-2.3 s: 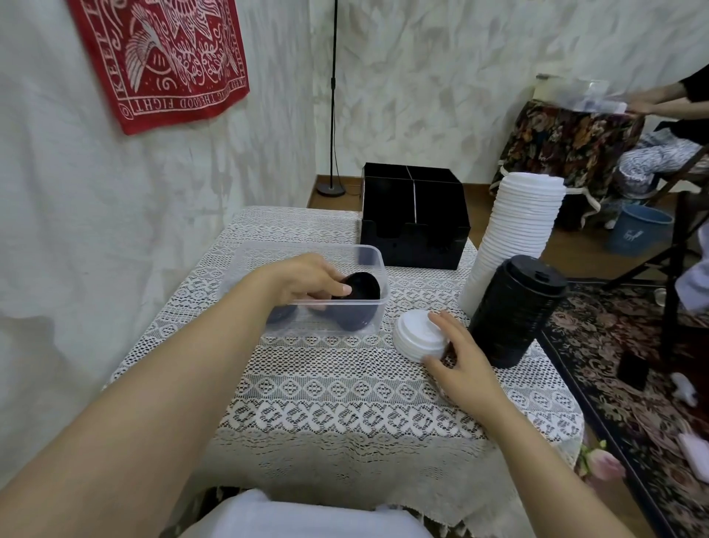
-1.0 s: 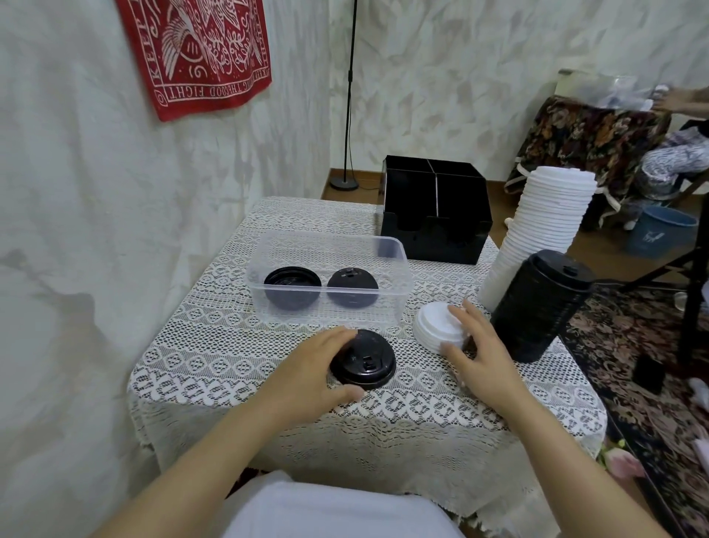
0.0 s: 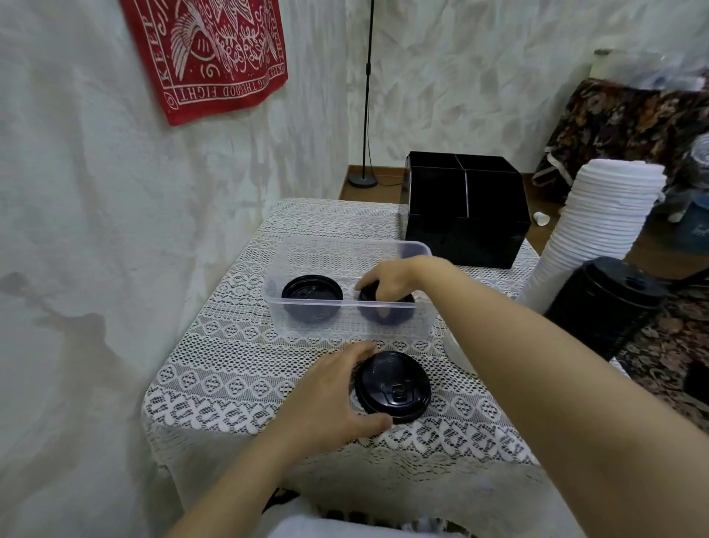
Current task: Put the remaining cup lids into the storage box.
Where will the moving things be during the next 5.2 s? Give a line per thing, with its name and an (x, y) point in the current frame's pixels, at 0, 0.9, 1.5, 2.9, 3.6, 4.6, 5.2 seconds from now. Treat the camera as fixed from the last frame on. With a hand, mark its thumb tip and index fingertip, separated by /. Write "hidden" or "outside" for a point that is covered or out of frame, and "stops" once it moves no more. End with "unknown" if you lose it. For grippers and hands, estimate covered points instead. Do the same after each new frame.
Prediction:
black cup lid: (392, 386) (392, 385) (391, 403) (390, 406) hidden (385, 405) (384, 403)
black cup lid: (387, 302) (380, 262) (402, 375) (394, 389) (394, 386) (399, 380) (402, 389)
black cup lid: (311, 298) (311, 298) (311, 298) (311, 298) (311, 298) (319, 294) (349, 287)
left hand: (398, 419)/(378, 336) (396, 417)/(378, 338) (397, 421)/(379, 335) (382, 404)/(370, 329) (392, 398)/(382, 338) (332, 308)/(324, 307) (325, 255)/(347, 255)
right hand: (373, 316)/(358, 289) (379, 289)/(371, 228) (418, 403)/(381, 323) (397, 414)/(365, 347) (389, 408)/(386, 337) stops

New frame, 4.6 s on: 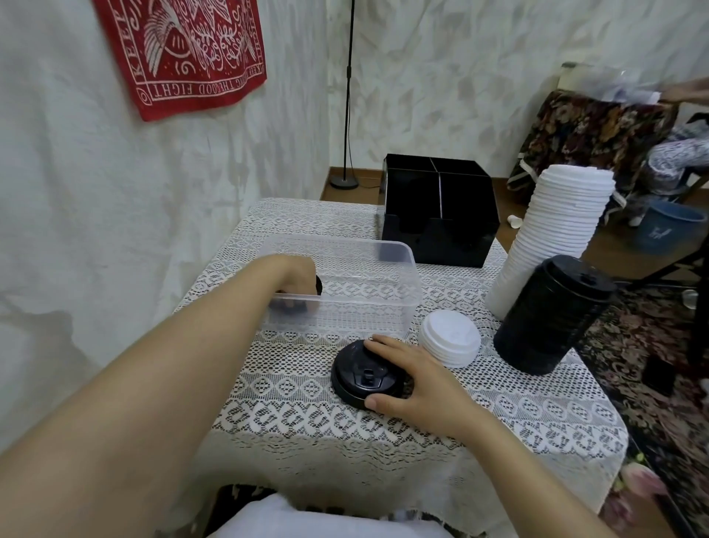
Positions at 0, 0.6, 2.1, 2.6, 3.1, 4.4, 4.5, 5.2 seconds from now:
black cup lid: (296, 292) (324, 283) (368, 365) (368, 365) (386, 365) (386, 370) (379, 372) hidden
tall stack of black lids: (553, 314) (553, 314) (553, 314) (553, 314) (553, 314) (481, 302) (445, 308) (400, 331)
left hand: (309, 306)/(301, 305) (300, 252)/(322, 252) (359, 392)/(350, 329) (370, 402)/(360, 327) (398, 401)/(378, 321) (399, 411)/(368, 320) (397, 410)/(365, 319) (395, 404)/(387, 335)
right hand: (362, 402)/(363, 337) (363, 404)/(363, 333) (363, 406)/(366, 343) (366, 403)/(368, 339) (518, 351)/(602, 308) (445, 356)/(478, 289) (412, 364)/(443, 292) (378, 379)/(405, 308)

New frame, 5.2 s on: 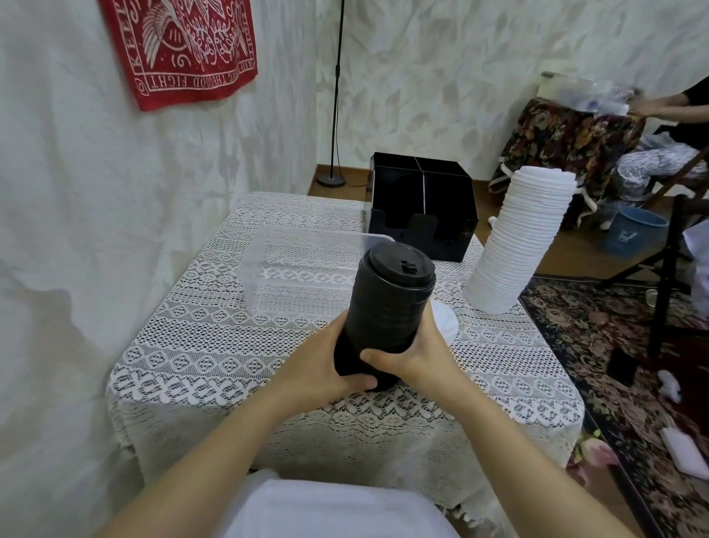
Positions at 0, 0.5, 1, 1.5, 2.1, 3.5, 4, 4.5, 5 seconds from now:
tall stack of black lids: (384, 314) (383, 313) (380, 315) (379, 314) (374, 295) stops
short stack of white lids: (442, 323) (442, 323) (442, 323) (439, 325) (494, 338) (589, 153) (569, 165) (571, 167) (562, 185)
left hand: (379, 381)/(373, 319) (381, 375)/(365, 317) (380, 375)/(363, 316) (382, 378)/(361, 310) (423, 389)/(439, 381) (594, 194)/(548, 163) (579, 200)/(541, 164) (570, 205)/(533, 145) (550, 215)/(542, 175)
right hand: (364, 358)/(389, 294) (364, 362)/(388, 297) (412, 348)/(436, 287) (415, 347)/(434, 297) (458, 357)/(476, 303) (546, 171)/(565, 131) (536, 181)/(540, 148) (538, 166)/(530, 156) (529, 191)/(525, 179)

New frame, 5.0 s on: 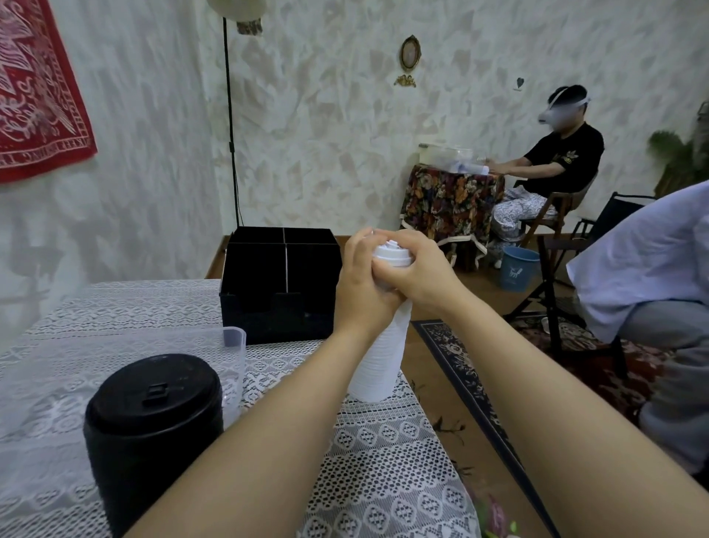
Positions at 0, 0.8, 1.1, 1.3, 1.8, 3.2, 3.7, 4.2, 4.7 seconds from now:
tall stack of black lids: (155, 444) (155, 444) (155, 444) (155, 444) (155, 444) (173, 463) (231, 444) (366, 382) (314, 340)
short stack of white lids: (391, 256) (388, 240) (384, 237) (381, 237) (381, 237) hidden hidden hidden hidden
left hand: (402, 283)/(385, 242) (407, 272)/(376, 220) (412, 275)/(353, 217) (398, 287)/(340, 226) (359, 340)/(328, 255) outside/(142, 502) outside/(216, 476) (388, 476)/(343, 402) (336, 417)/(298, 363)
right hand: (371, 263)/(366, 249) (364, 248)/(376, 217) (371, 251)/(389, 209) (377, 265)/(403, 211) (345, 320)/(356, 254) (113, 482)/(199, 357) (187, 450)/(252, 344) (348, 370)/(386, 307) (298, 326)/(320, 282)

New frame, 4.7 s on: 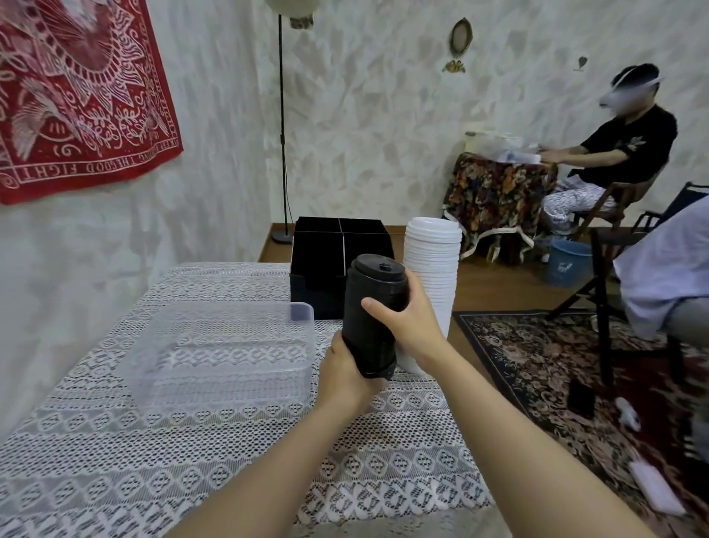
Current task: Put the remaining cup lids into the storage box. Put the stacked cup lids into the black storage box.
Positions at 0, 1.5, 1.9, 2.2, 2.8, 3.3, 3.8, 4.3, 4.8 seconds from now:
tall stack of black lids: (373, 316) (356, 315) stops
clear plastic container: (219, 355) (219, 355) (218, 351) (204, 307) (212, 282) (214, 286) (206, 286) stops
left hand: (390, 381)/(357, 335) (221, 377)/(225, 352) (197, 388)/(194, 378) (185, 324)/(182, 317) (189, 288)/(188, 285) (191, 296)/(187, 272) (256, 332)/(254, 297) (329, 371)/(308, 323) (366, 377)/(343, 318)
right hand: (363, 302)/(381, 267) (252, 373)/(256, 342) (250, 367)/(257, 366) (231, 325)/(234, 320) (230, 292)/(229, 288) (221, 295)/(223, 266) (239, 334)/(233, 302) (347, 364)/(366, 332) (324, 297)/(382, 249)

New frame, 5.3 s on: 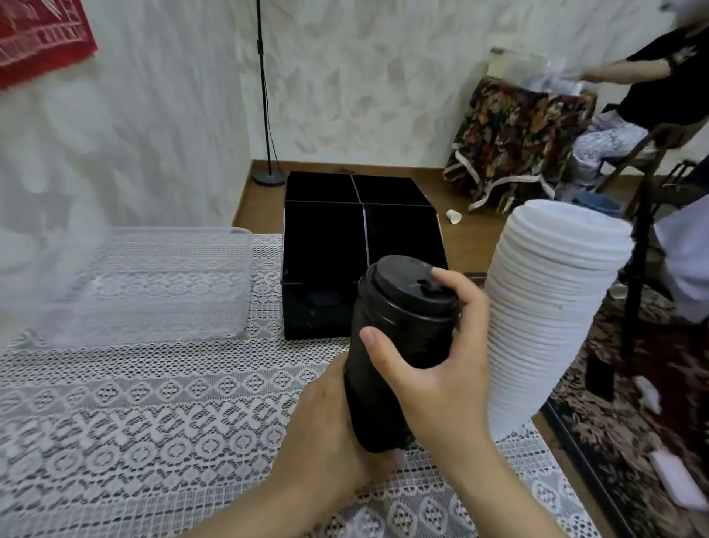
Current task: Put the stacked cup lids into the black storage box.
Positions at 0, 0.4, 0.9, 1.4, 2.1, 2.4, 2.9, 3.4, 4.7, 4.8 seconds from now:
tall stack of black lids: (399, 352) (371, 287) (370, 185) (364, 122) (334, 179) (335, 191) (326, 198) (326, 209) (321, 198) (321, 199)
left hand: (407, 442)/(389, 360) (396, 386)/(339, 300) (374, 304)/(322, 235) (327, 229)/(337, 216) (306, 230)/(340, 231) (310, 235)/(342, 230) (315, 224)/(343, 212) (307, 230)/(335, 222) (311, 181)/(305, 171) (312, 188)/(307, 173)
right hand: (364, 333)/(423, 267) (323, 262)/(394, 172) (305, 103)/(398, 6) (325, 37)/outside (303, 134)/(339, 84) (306, 161)/(339, 105) (308, 197)/(331, 125) (307, 210)/(330, 144) (330, 200)/(331, 180) (330, 202)/(329, 181)

